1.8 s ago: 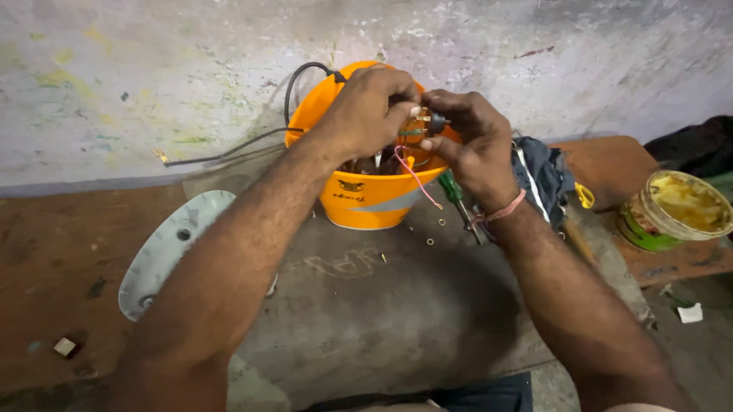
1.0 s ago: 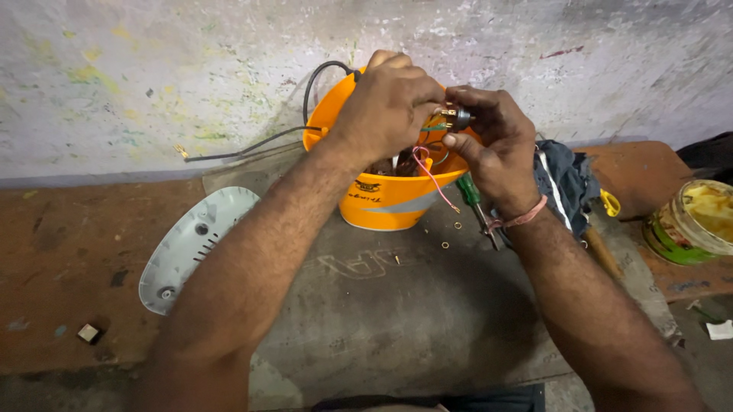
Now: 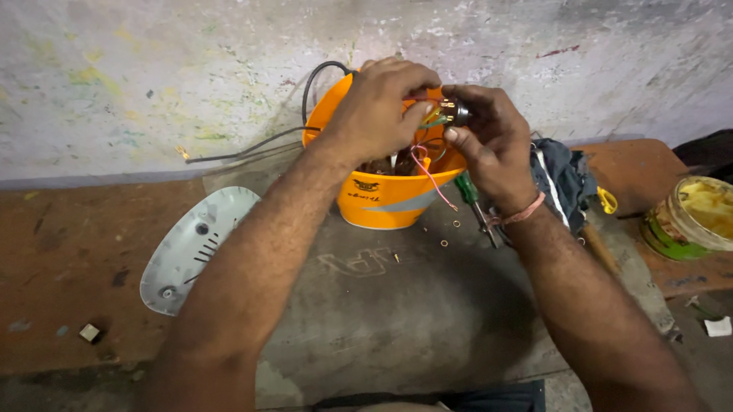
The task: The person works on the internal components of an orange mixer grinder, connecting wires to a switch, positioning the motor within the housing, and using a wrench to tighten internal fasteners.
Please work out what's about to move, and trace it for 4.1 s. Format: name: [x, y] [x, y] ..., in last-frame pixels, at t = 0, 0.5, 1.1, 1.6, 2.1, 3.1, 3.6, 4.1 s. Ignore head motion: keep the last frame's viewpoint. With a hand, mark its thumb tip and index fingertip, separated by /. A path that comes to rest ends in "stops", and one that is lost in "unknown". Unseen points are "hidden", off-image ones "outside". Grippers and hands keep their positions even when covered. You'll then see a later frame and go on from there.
left hand: [423, 104]/[431, 90] [433, 105]/[429, 104] [430, 106]/[432, 98] [429, 105]/[427, 103] [431, 107]/[430, 103] [419, 118]/[415, 112] [419, 120]/[417, 110] [426, 114]/[417, 108]
right hand: [448, 134]/[459, 93] [442, 134]/[453, 94] [441, 136]/[452, 96] [443, 133]/[453, 94] [442, 134]/[451, 96] [436, 138]/[451, 94] stops

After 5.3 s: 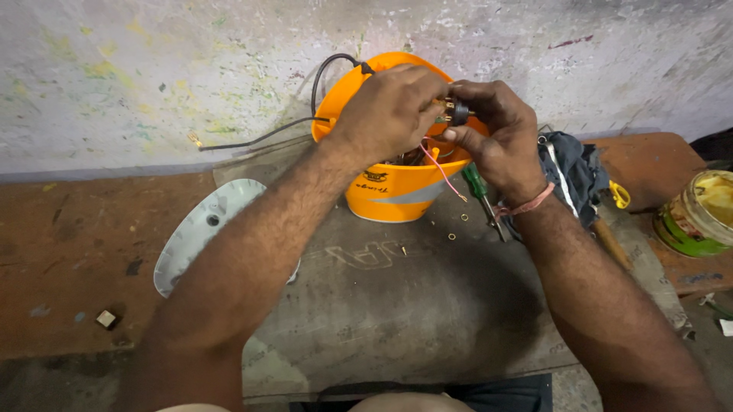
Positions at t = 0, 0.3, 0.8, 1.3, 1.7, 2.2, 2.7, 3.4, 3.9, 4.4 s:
black rotary switch: [457, 112] [456, 113] [458, 115] [456, 112] [454, 113] [461, 94] [459, 83] [464, 86] [453, 98] [477, 153]
pink wire: [441, 172] [441, 172] [441, 172] [441, 172] [441, 172] [441, 172] [395, 151] [296, 106] [331, 190] [331, 190]
left hand: [445, 110]/[439, 93] [438, 112]/[433, 100] [434, 117]/[439, 100] [436, 114]/[427, 103] [438, 113]/[432, 107] [428, 105]/[424, 95] [427, 190]/[439, 176] [256, 46]/[260, 49] [311, 94]/[305, 106] [342, 135]/[346, 122]
right hand: [445, 134]/[454, 96] [443, 136]/[454, 97] [446, 136]/[455, 98] [444, 134]/[452, 96] [443, 135]/[452, 96] [456, 105]/[461, 70] [450, 90]/[449, 64] [455, 91]/[463, 75] [435, 102]/[451, 91] [461, 160]/[475, 141]

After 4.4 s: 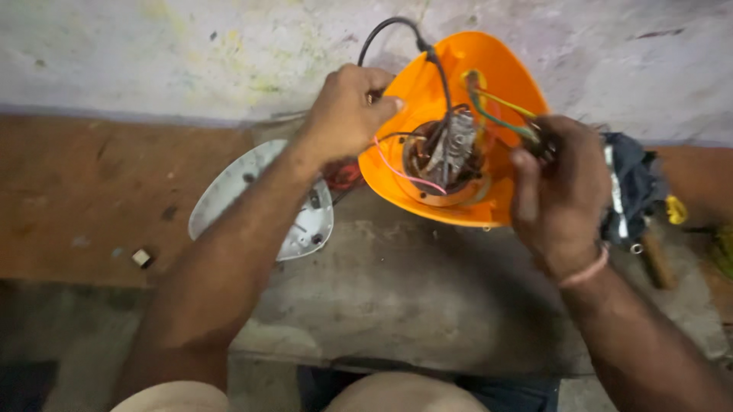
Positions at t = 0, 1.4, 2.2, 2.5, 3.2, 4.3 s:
orange mixer grinder housing: [452, 132] [430, 129] [437, 127] [449, 113] [448, 132] [448, 119]
black rotary switch: [542, 140] [514, 91] [490, 107] [489, 140] hidden [487, 165]
left hand: [390, 105]/[395, 92] [452, 53]/[437, 33] [492, 125]/[498, 93] [484, 162]/[494, 133] [479, 173]/[486, 162] [474, 173]/[480, 156]
right hand: [522, 145]/[542, 126] [493, 98]/[525, 67] [539, 117]/[519, 114] [541, 155]/[518, 145] [540, 179]/[526, 154] [545, 155]/[528, 144]

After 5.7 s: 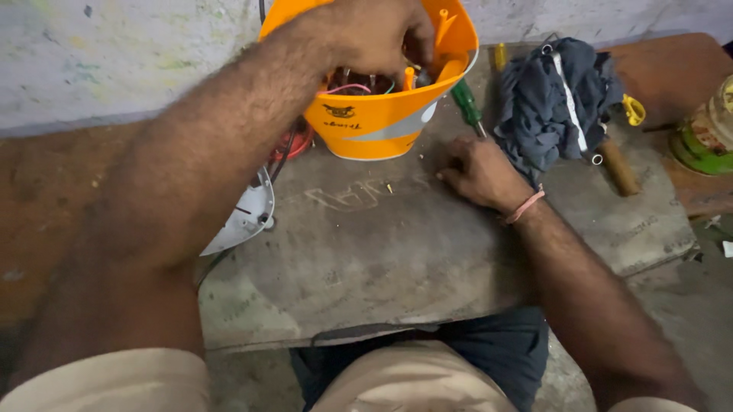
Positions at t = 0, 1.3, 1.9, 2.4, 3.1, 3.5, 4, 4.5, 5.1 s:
silver offset ring wrench: [569, 101] [569, 101] [569, 101] [569, 101] [569, 101] [569, 101] [569, 101] [556, 88] [555, 102]
left hand: [402, 82]/[423, 53] [399, 80]/[418, 55] [400, 79]/[418, 53] [400, 76]/[422, 53] [400, 79]/[418, 55] [398, 77]/[420, 54] [395, 74]/[420, 53] [390, 72]/[419, 52] [421, 108]/[407, 73]
right hand: [441, 176]/[445, 165] [434, 103]/[436, 97] [436, 100]/[441, 94] [440, 97]/[445, 84] [440, 96]/[438, 75] [434, 97]/[435, 78] [438, 91]/[430, 81] [560, 77]/[557, 61] [551, 88]/[563, 81]

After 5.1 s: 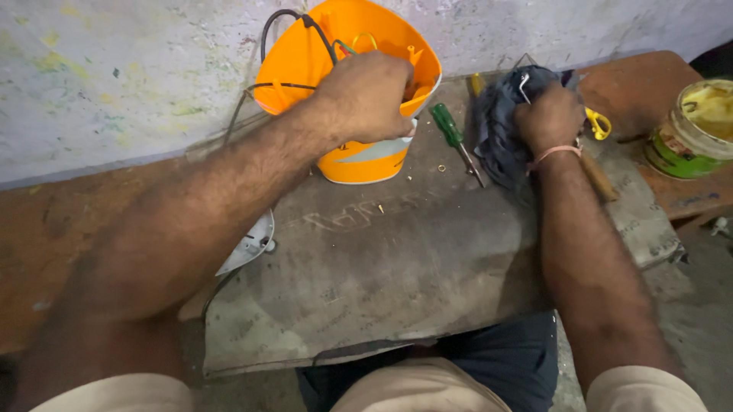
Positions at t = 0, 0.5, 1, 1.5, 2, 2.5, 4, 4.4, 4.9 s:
orange mixer grinder housing: [353, 94] [340, 95] [335, 108] [334, 109] [334, 108] [335, 107] [329, 110] stops
silver offset ring wrench: [541, 117] [557, 113] [489, 124] [459, 104] [454, 69] [449, 111] [455, 80] [410, 73] [448, 74]
small brass nut: hidden hidden [384, 131] [382, 130] [383, 128] [383, 127] [363, 126] stops
left hand: [408, 128]/[394, 99] [393, 101]/[376, 72] [362, 141]/[372, 111] [361, 140]/[372, 95] [358, 141]/[374, 95] [357, 141]/[375, 100] [373, 115]/[353, 104] [375, 117]/[344, 106] [380, 110]/[356, 104]
right hand: [533, 104]/[544, 97] [543, 96]/[548, 88] [461, 140]/[457, 130] [414, 138]/[421, 126] [416, 125]/[418, 113] [409, 128]/[417, 114] [400, 131]/[408, 109] [398, 126]/[410, 95] [396, 129]/[424, 104]

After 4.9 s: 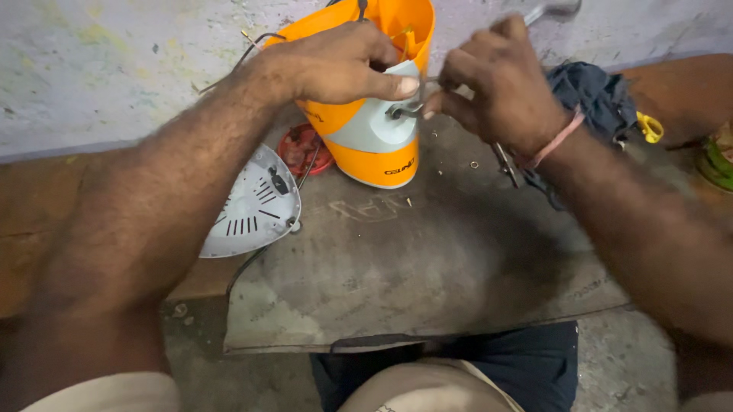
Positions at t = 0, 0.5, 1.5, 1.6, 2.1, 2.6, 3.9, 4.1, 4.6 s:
silver offset ring wrench: [483, 57] [461, 118] [429, 61] [430, 61] [460, 54] [480, 52] [470, 111] [482, 94] [455, 53]
left hand: [411, 93]/[387, 88] [408, 88]/[382, 83] [396, 105]/[387, 82] [392, 107]/[389, 79] [395, 96]/[377, 81] [402, 93]/[385, 83] stops
right hand: [425, 115]/[456, 90] [423, 129]/[437, 124] [425, 96]/[430, 71] [426, 101]/[431, 73] [434, 103]/[448, 77] [431, 112]/[454, 90] [430, 119]/[447, 118] [431, 120]/[451, 108] [434, 100]/[445, 82]

